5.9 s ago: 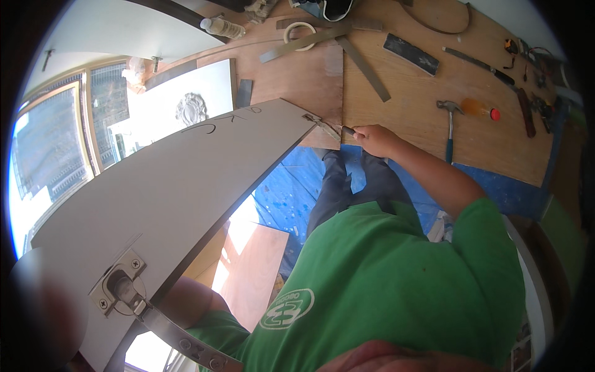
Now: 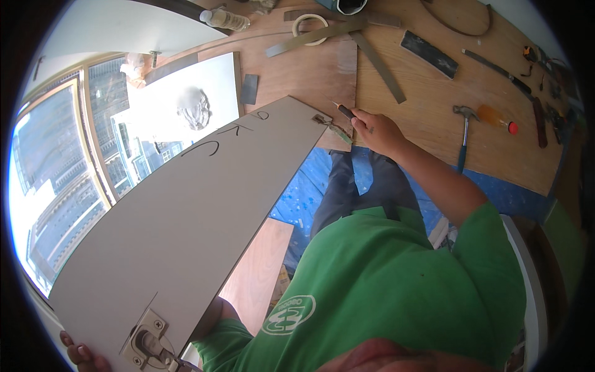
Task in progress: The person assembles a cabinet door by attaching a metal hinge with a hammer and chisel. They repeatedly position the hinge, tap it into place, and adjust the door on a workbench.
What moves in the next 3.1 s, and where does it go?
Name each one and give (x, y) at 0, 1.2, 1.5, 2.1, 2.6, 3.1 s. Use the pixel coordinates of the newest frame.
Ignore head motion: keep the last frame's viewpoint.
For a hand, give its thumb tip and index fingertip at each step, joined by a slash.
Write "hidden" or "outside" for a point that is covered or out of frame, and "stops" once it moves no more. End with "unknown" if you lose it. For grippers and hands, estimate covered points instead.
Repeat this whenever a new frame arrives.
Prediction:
white cabinet door with hinges: (186, 219) (171, 223) (172, 225) (193, 234) (192, 229) (173, 245)
black and orange utility knife: (350, 114) (321, 114) (336, 117) (336, 82) stops
right hand: (354, 121)/(352, 114) (330, 118)/(334, 121) (345, 121)/(348, 119) (336, 99)/(332, 89) (335, 108)/(334, 104) (437, 207)/(437, 211)

